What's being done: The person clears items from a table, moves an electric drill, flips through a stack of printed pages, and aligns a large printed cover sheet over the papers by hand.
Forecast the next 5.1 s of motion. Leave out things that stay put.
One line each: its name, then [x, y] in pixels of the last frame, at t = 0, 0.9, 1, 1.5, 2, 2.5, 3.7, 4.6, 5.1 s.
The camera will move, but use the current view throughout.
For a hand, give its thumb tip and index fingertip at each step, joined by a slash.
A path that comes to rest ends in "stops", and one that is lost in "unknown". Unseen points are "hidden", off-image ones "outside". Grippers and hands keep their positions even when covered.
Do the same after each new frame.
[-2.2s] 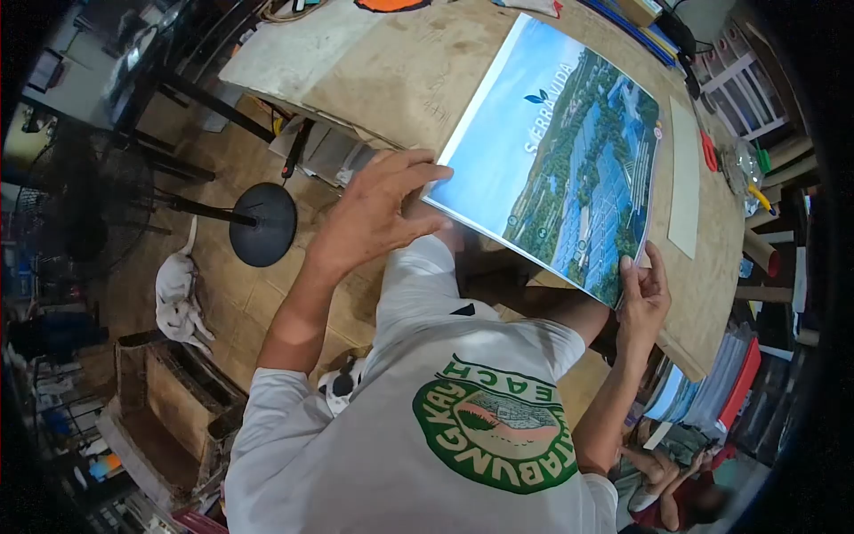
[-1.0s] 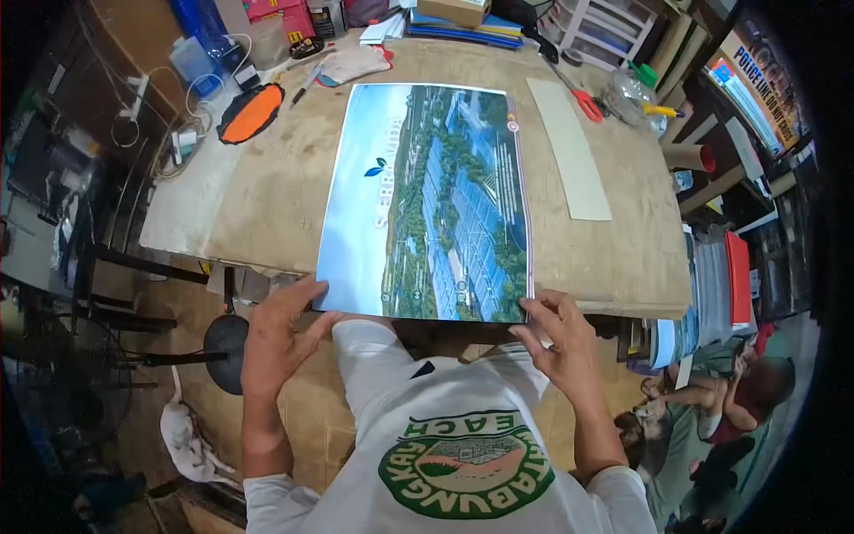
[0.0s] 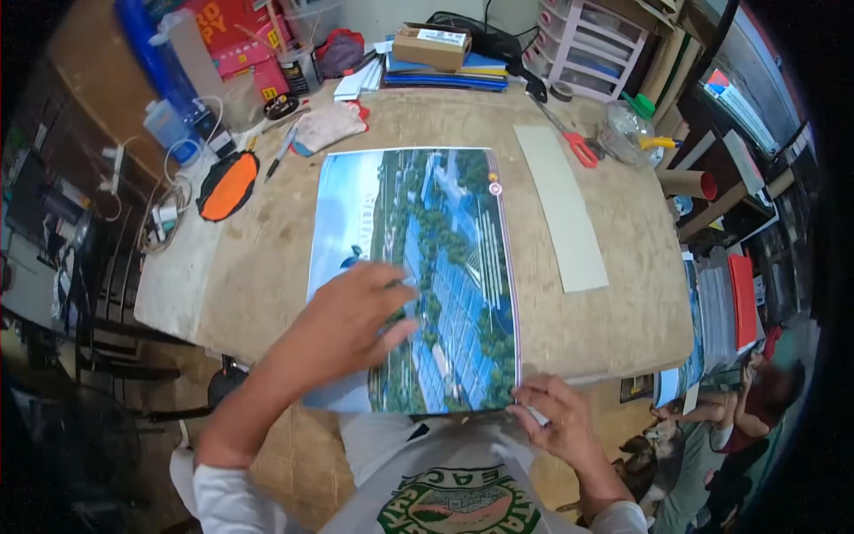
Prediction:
large printed cover sheet with pages: [415, 271] [420, 235] [415, 238] [402, 300] [374, 331] [388, 319] [394, 298] [406, 284] [400, 288]
left hand: [410, 324]/[407, 291] [465, 164]/[462, 154] [463, 163]/[460, 154] [406, 253]/[410, 225] [308, 421]/[303, 405] [317, 413]/[308, 394] [395, 395]/[421, 401] [380, 389]/[396, 402] [380, 387]/[394, 394]
right hand: [515, 408]/[520, 392] [522, 396]/[523, 380] [520, 396]/[522, 381] [509, 406]/[512, 395] [506, 408]/[506, 398] [510, 410]/[513, 395] [507, 408]/[507, 401] outside outside

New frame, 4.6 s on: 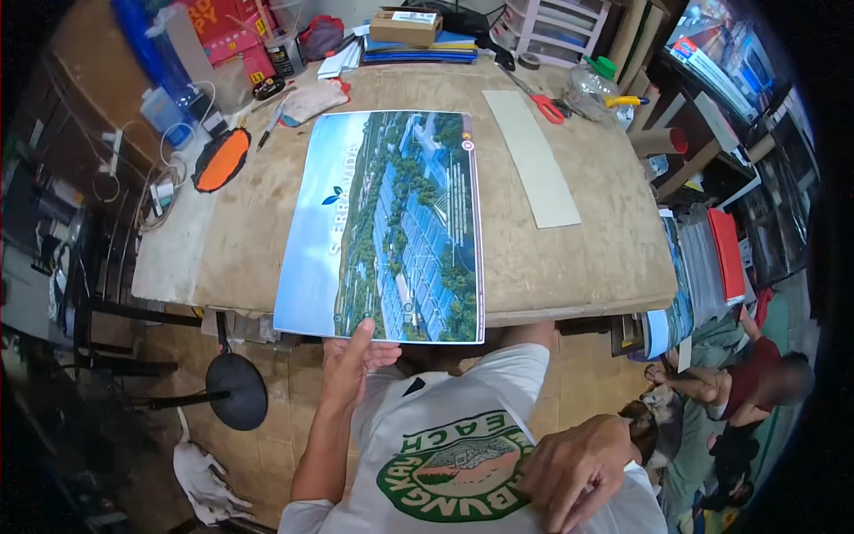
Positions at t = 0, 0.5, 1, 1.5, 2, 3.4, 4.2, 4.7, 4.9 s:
large printed cover sheet with pages: [387, 220] [382, 226] [377, 221] [363, 225] [378, 219] [398, 234] [403, 233] [382, 228] [378, 228]
left hand: [367, 321]/[384, 338] [368, 322]/[382, 333] [366, 323]/[376, 339] [294, 250]/[281, 237] [300, 255]/[293, 245] [389, 349]/[390, 317] [385, 344]/[385, 321] [382, 344]/[377, 325] [339, 347]/[323, 322]
right hand: [572, 528]/[567, 525] [597, 503]/[589, 502] [451, 270]/[462, 244] [447, 271]/[462, 244] [450, 265]/[464, 243] [458, 192]/[464, 169] stops

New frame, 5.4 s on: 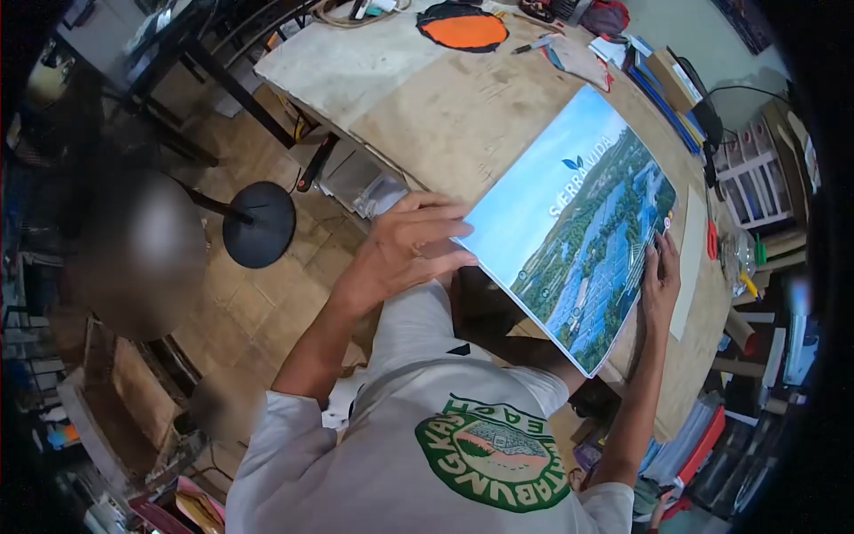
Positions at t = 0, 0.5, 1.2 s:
large printed cover sheet with pages: [584, 227] [585, 213] [583, 193]
right hand: [654, 249]/[658, 235] [651, 234]/[659, 224] [609, 116]/[616, 108]

